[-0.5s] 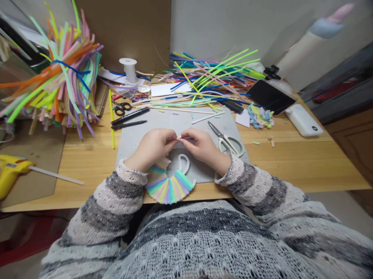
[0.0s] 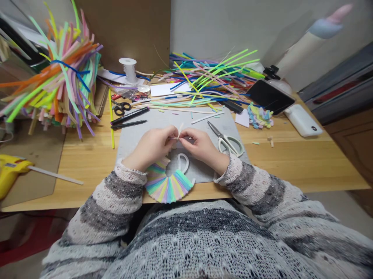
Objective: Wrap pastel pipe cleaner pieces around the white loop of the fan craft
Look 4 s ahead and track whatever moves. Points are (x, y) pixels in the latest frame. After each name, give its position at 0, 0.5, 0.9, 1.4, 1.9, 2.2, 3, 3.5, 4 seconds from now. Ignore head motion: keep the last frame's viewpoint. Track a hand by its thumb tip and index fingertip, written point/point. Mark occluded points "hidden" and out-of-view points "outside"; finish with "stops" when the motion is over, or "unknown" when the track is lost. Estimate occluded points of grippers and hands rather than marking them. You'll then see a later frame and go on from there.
short pale pink pipe cleaner piece: (179, 135) (180, 137) (182, 138) (177, 137) (178, 140) (177, 141) (182, 140) (182, 140) (175, 127)
small white paper card: hidden (183, 145) (183, 145) (183, 145) hidden hidden hidden hidden (183, 135)
left hand: (174, 141)/(176, 139) (173, 142)/(176, 143) (173, 143)/(177, 143) (174, 141)/(174, 140) (176, 141)/(176, 142) (176, 141)/(176, 142) (178, 143)/(176, 142) (177, 143)/(176, 143) (172, 133)/(170, 137)
right hand: (181, 140)/(179, 142) (182, 134)/(184, 136) (177, 128)/(178, 132) (178, 136)/(177, 139) (179, 143)/(178, 145) (179, 149)/(177, 148) (178, 144)/(183, 145) (178, 144)/(184, 145) (185, 133)/(184, 130)

